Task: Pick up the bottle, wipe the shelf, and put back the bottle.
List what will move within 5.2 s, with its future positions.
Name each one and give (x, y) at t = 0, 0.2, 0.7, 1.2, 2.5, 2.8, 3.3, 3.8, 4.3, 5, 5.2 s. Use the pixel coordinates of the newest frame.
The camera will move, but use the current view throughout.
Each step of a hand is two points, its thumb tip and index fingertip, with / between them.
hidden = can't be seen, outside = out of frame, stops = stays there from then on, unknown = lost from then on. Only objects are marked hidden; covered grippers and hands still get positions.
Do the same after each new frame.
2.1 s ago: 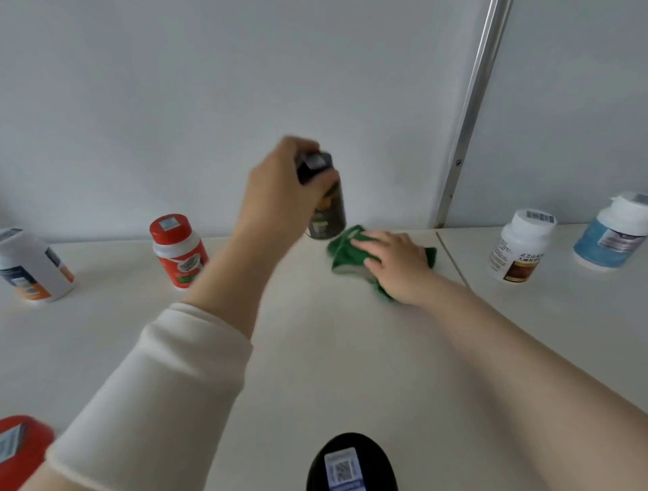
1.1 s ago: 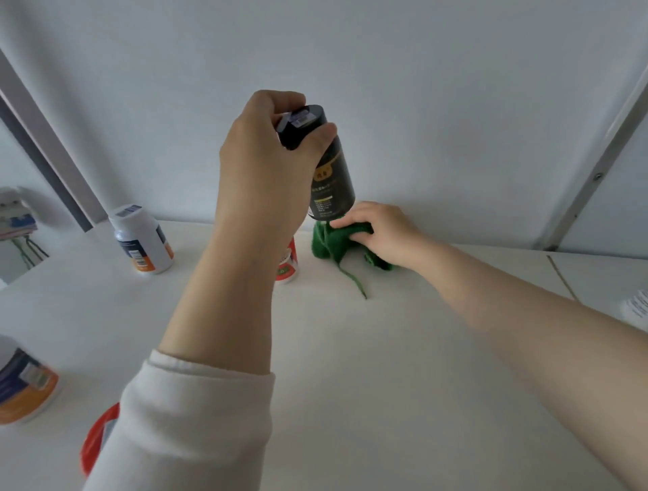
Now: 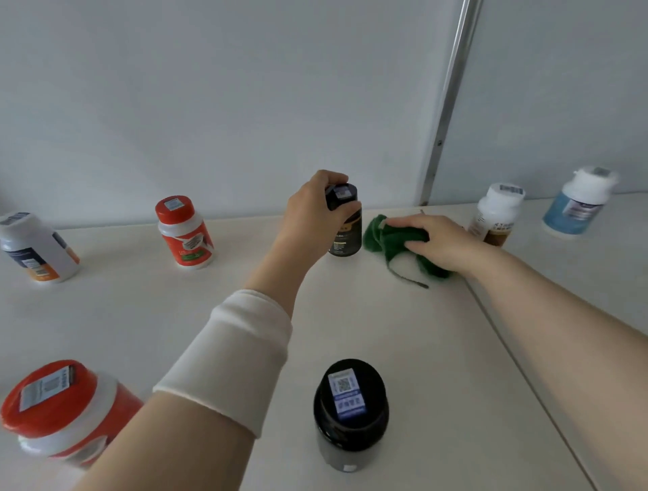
green cloth: (399, 243) (401, 285) (429, 278) outside (343, 411) outside (533, 408) outside outside (572, 310) outside
large black bottle: (350, 415) (350, 415) (350, 415) (340, 397) (297, 366) (331, 394) (407, 433) (396, 421) stops
large white bottle with brown label: (643, 339) (643, 339) (643, 339) (643, 339) (643, 339) (643, 339) (643, 339) (643, 339) (638, 360) (519, 313) (510, 303)
left hand: (355, 197)/(346, 175) (358, 205)/(351, 183) (383, 225)/(380, 194) (368, 388)/(365, 340) (329, 334)/(306, 264) (366, 354)/(350, 293) (445, 405)/(422, 339) (448, 403)/(394, 311) outside outside outside
right hand: (403, 239)/(381, 217) (395, 282)/(374, 262) (423, 277)/(409, 245) outside (336, 415)/(319, 354) outside (541, 409)/(516, 351) outside outside (579, 299)/(552, 270) outside/(618, 476)

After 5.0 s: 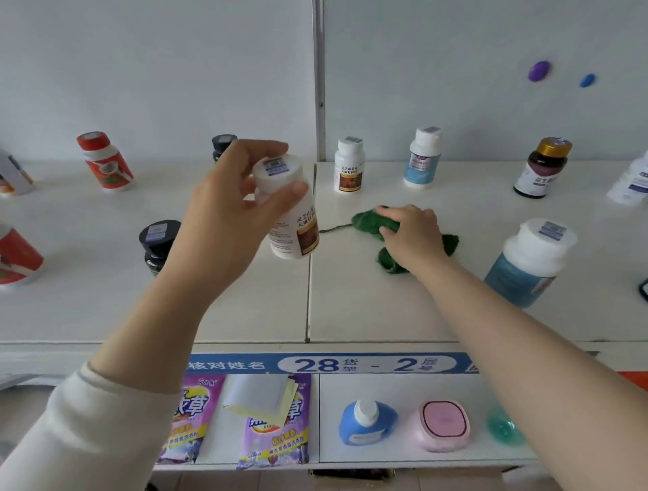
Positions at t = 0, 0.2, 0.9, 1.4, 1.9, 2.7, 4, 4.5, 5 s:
green cloth: (385, 233) (338, 324) (347, 375) (351, 329) (405, 228) (379, 190) (299, 191) (295, 176) (331, 176)
large white bottle with brown label: (288, 208) (285, 203) (289, 208) (307, 223) (332, 261) (334, 251) stops
small white bottle with brown label: (349, 165) (349, 165) (349, 165) (349, 165) (349, 165) (335, 149) (302, 95) (304, 98) (313, 101)
left hand: (300, 179)/(292, 145) (298, 175)/(287, 141) (304, 182)/(290, 148) (326, 200)/(313, 166) (358, 250)/(342, 213) (346, 133)/(348, 121) (320, 77)/(320, 62) (325, 85)/(325, 70) (335, 88)/(335, 73)
right hand: (384, 223)/(376, 203) (339, 322)/(305, 298) (344, 360)/(303, 354) (346, 323)/(315, 313) (411, 208)/(399, 185) (390, 173)/(392, 157) (298, 187)/(280, 181) (288, 168)/(280, 160) (328, 169)/(319, 155)

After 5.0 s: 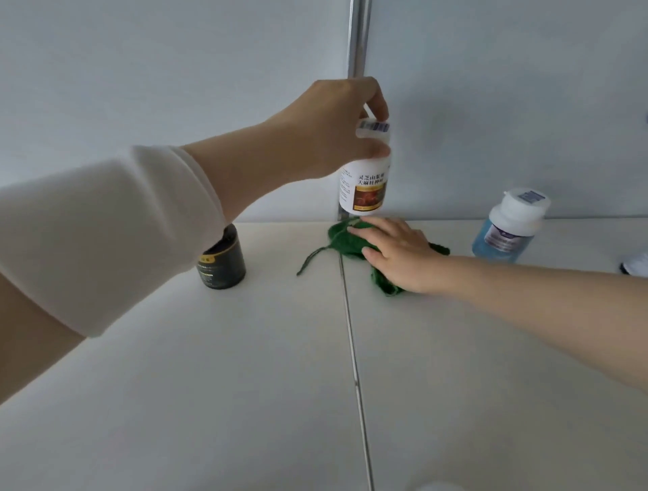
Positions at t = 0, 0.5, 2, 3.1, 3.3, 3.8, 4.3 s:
green cloth: (362, 248) (474, 322) (495, 240) (584, 339) (564, 309) (570, 304) outside
small white bottle with brown label: (366, 170) (413, 223) (443, 253) stops
small white bottle with light blue label: (510, 227) (510, 227) (555, 140) (537, 237) (537, 237) (549, 237) (562, 238)
left hand: (390, 138)/(387, 111) (436, 203)/(436, 178) (575, 101)/(571, 66) (563, 211)/(553, 185) (562, 210)/(550, 185) outside unknown
right hand: (359, 241)/(344, 216) (486, 342)/(436, 297) (502, 247)/(483, 215) (587, 354)/(549, 297) (569, 324)/(548, 275) (579, 316)/(553, 277) outside/(615, 476)

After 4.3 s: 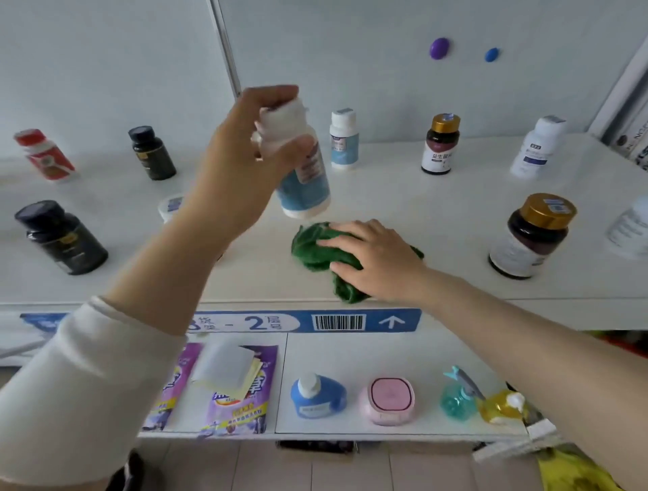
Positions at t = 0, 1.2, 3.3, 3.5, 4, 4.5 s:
green cloth: (329, 255) (367, 270) (410, 216) (422, 169) hidden hidden
large white bottle with light blue label: (296, 162) (335, 206) (334, 242) stops
small dark bottle with gold cap: (440, 144) (440, 144) (443, 109) (423, 77) hidden hidden
left hand: (314, 139)/(304, 92) (353, 182)/(348, 138) (449, 97)/(446, 88) (433, 60)/(428, 47) unknown
right hand: (327, 261)/(315, 237) (350, 251)/(348, 229) (412, 212)/(380, 191) (422, 164)/(406, 147) unknown

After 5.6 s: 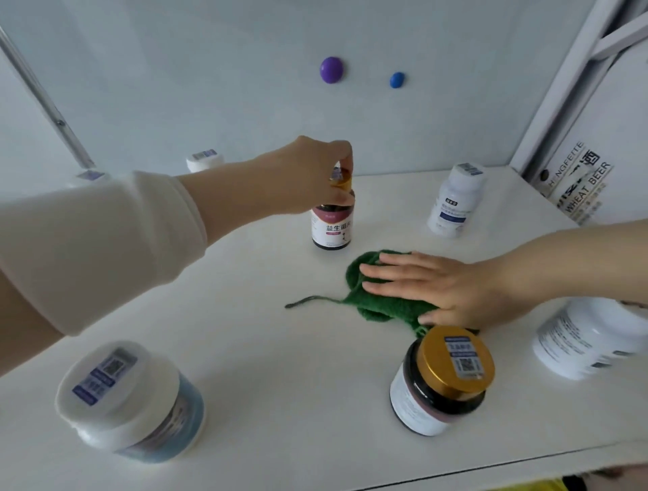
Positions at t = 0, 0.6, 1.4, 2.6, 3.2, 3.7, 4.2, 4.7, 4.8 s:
green cloth: (387, 294) (411, 280) (330, 297) (430, 369) (439, 398) (501, 334) (506, 377) (531, 284) (525, 259)
small dark bottle with gold cap: (332, 213) (340, 211) (350, 209) stops
large dark bottle with gold cap: (440, 381) (440, 381) (248, 298) (387, 355) (373, 344) stops
large white bottle with navy stripe: (587, 339) (587, 339) (587, 339) (587, 339) (587, 339) outside (516, 220) (544, 320) (548, 328)
left hand: (355, 195)/(349, 173) (523, 250)/(471, 186) (301, 296)/(225, 227) (445, 358)/(410, 305) outside outside (596, 204)/(599, 161) outside/(632, 280) outside/(640, 295)
right hand: (411, 316)/(360, 278) (404, 281)/(373, 242) (325, 296)/(311, 258) (433, 371)/(409, 317) (448, 371)/(428, 316) (518, 330)/(497, 285) (514, 376)/(471, 320) (537, 279)/(512, 244) (535, 252)/(514, 223)

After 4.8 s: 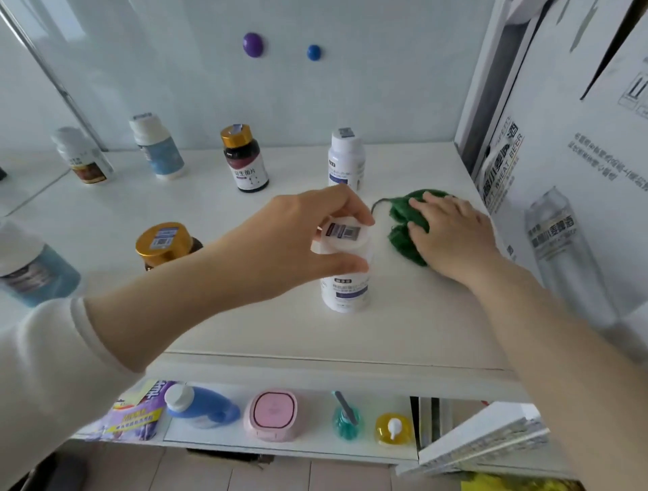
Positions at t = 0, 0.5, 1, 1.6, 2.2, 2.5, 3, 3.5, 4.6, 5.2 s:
green cloth: (410, 225) (415, 204) hidden hidden (412, 157) (391, 190) (430, 190) (432, 223) (337, 343) (331, 299)
large white bottle with navy stripe: (345, 266) (360, 279) (360, 279) (360, 279) (360, 279) (360, 279) (360, 279) (360, 279) (274, 178) (303, 198)
small white bottle with navy stripe: (345, 159) (345, 159) hidden hidden (365, 75) (373, 83) (359, 133) (359, 152) (315, 155) (315, 155)
left hand: (373, 269)/(380, 231) (363, 144)/(367, 106) unknown
right hand: (411, 216)/(409, 191) (412, 197)/(411, 175) unknown

